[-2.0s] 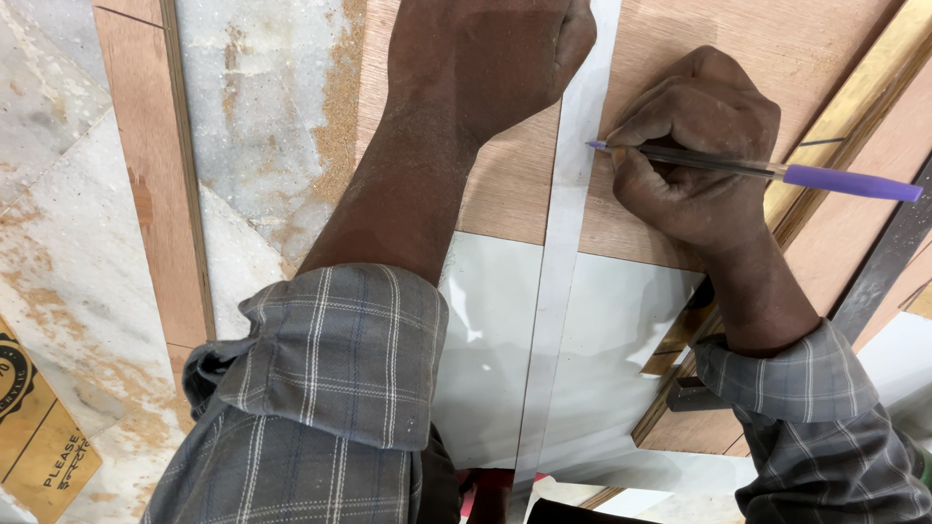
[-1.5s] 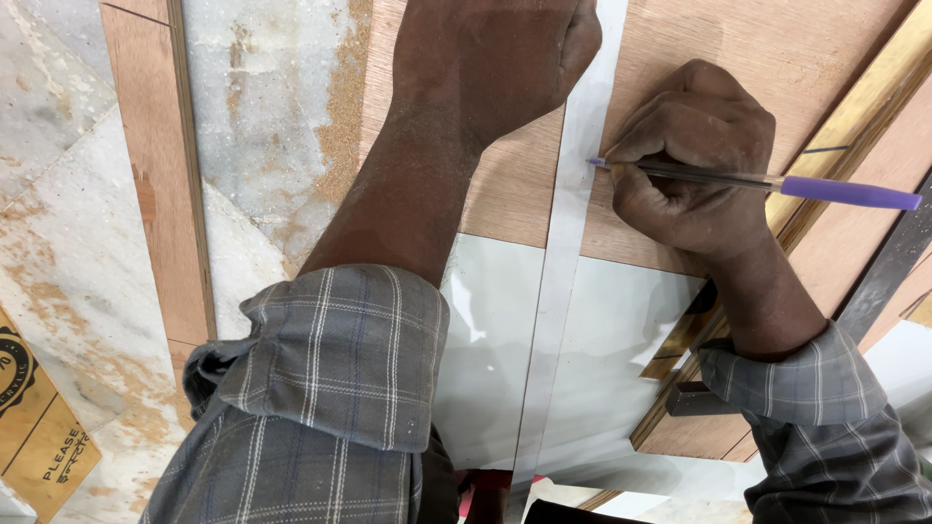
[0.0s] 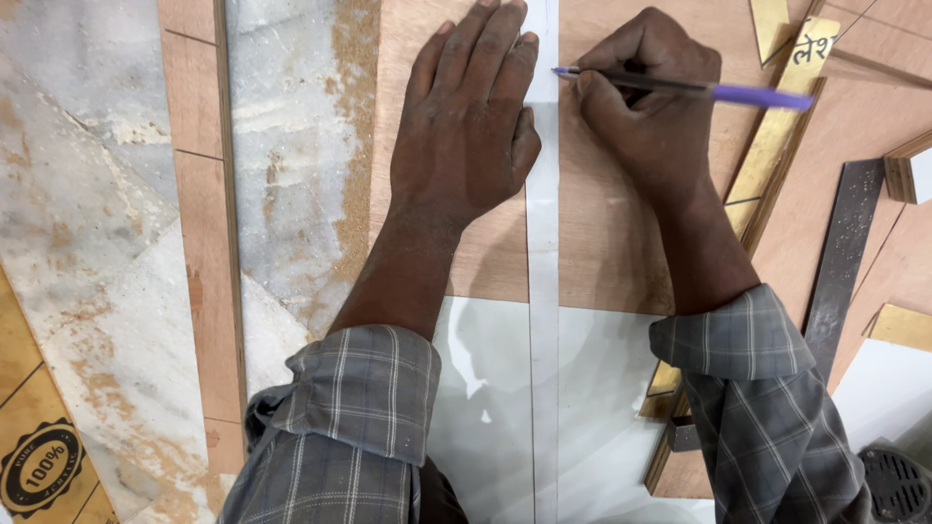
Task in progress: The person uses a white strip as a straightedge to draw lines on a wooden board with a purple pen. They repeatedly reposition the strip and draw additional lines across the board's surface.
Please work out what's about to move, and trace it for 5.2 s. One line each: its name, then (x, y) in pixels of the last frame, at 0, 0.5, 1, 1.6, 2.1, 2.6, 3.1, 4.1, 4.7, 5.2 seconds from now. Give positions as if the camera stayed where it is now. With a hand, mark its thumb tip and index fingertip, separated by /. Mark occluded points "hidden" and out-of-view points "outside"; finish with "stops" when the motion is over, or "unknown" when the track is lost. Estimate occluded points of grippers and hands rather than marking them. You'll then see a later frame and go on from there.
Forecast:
long flexible white strip: (543, 262) (534, 260) (535, 264) (535, 268) (536, 267) (536, 266) (536, 266) (558, 300) (589, 340) (650, 434)
purple pen: (684, 87) (686, 85) (686, 80) (686, 78) (681, 71) (678, 72) (670, 71) (623, 132) outside outside
right hand: (587, 66)/(594, 79) (591, 82)/(598, 95) (591, 68)/(598, 83) (591, 64)/(594, 77) (589, 50)/(591, 59) (589, 52)/(591, 61) (590, 50)/(591, 47) (621, 78)/(596, 54) outside outside

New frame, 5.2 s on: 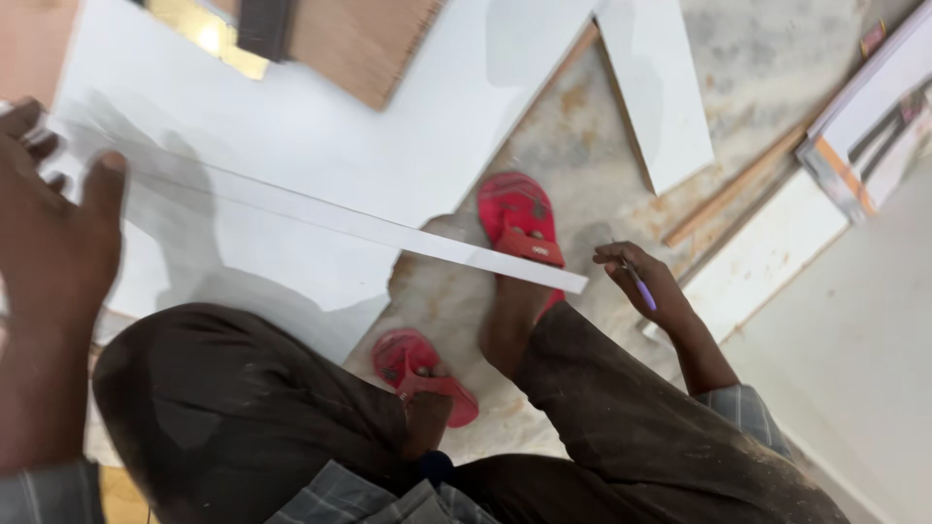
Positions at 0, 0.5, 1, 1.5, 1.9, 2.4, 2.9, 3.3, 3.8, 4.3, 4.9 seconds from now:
long flexible white strip: (233, 161) (201, 177) outside outside outside outside stops
purple pen: (633, 277) (612, 278) (384, 232) (367, 150) outside outside outside outside outside outside outside
black metal try square: (264, 26) (264, 26) (264, 26) (264, 26) (264, 26) outside outside outside outside hidden hidden
right hand: (608, 266)/(601, 251) (575, 263)/(567, 259) (357, 228)/(326, 211) (334, 135)/(319, 96) (306, 29)/outside outside outside outside outside outside outside

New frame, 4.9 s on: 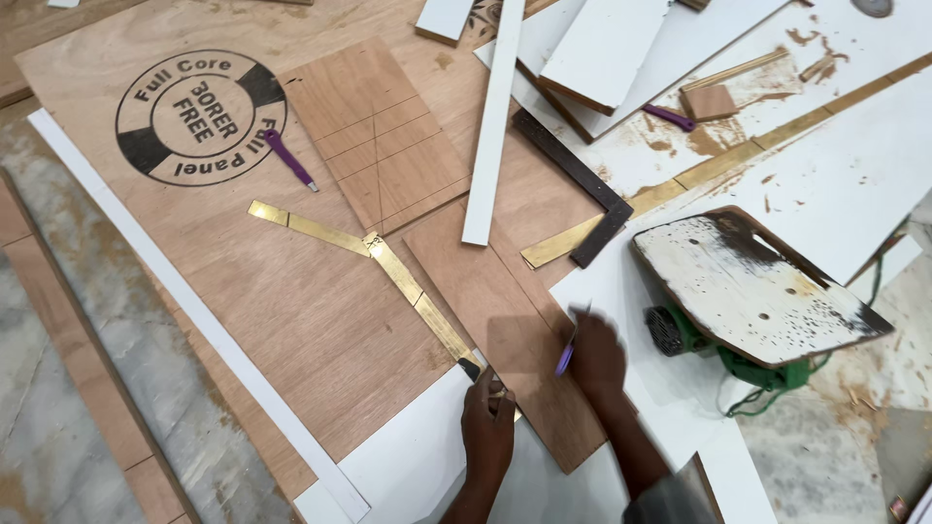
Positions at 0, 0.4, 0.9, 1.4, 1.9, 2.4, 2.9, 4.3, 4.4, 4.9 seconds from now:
long flexible white strip: (197, 313) (197, 313) (197, 313) (197, 313) (197, 313) (197, 313) (197, 313) (197, 313) (198, 326) (138, 363)
purple pen: (571, 344) (582, 392) (467, 367) (630, 113) (711, 241) outside outside outside outside outside
short wide plywood plank: (513, 332) (550, 351) (618, 410) stops
long plywood plank with one white face: (615, 36) (615, 36) (615, 36) (615, 13) (677, 39) (622, 337) (585, 376) (344, 409) (342, 407) (320, 407)
left hand: (511, 394)/(492, 365) (530, 406)/(524, 385) (448, 360)/(425, 333) (469, 374)/(459, 342) (467, 377)/(457, 346) (569, 431)/(573, 410) (566, 493)/(541, 493) (372, 522)/outside (341, 519)/outside outside
right hand: (565, 333)/(574, 311) (583, 380)/(587, 367) (466, 352)/(471, 325) (615, 93)/(603, 107) (675, 223)/(670, 225) outside outside outside/(520, 520) outside outside

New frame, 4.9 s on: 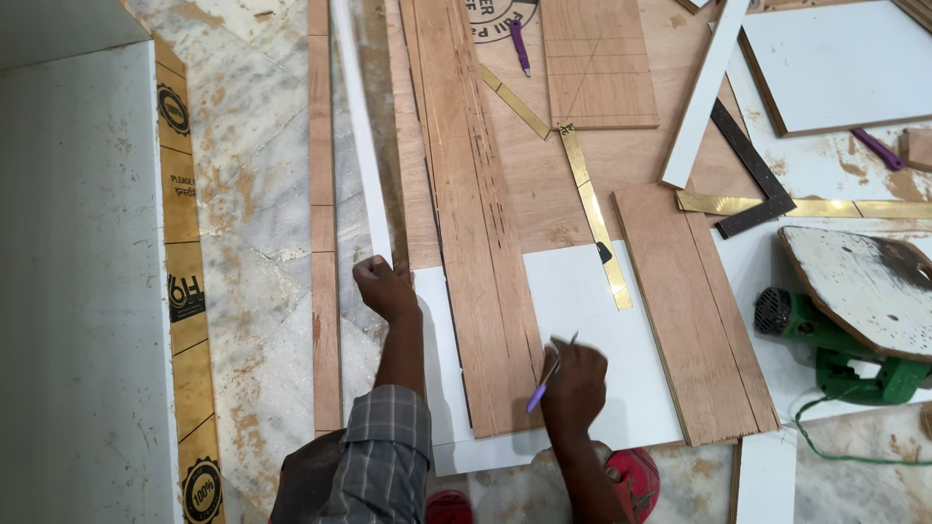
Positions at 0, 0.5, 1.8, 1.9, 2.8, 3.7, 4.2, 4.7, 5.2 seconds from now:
long flexible white strip: (363, 146) (398, 158) (463, 174) (420, 181) (489, 206) (483, 217) (475, 195) (462, 200) (466, 212)
purple pen: (550, 376) (511, 353) (525, 347) (535, 349) (513, 403) (654, 356) (655, 323) stops
long plywood plank with one white face: (470, 196) (473, 192) (478, 193) (473, 189) (482, 214) stops
left hand: (381, 262)/(385, 262) (444, 271)/(441, 272) (488, 306)/(489, 304) (490, 327)/(491, 326) (509, 389)/(499, 392) (501, 389)/(499, 319) stops
right hand: (546, 354)/(556, 341) (482, 349)/(533, 318) (516, 339)/(536, 315) (537, 335)/(543, 315) (518, 375)/(523, 367) (647, 395)/(675, 415) (646, 375)/(669, 388) (664, 344)/(671, 350) (687, 411)/(714, 395)

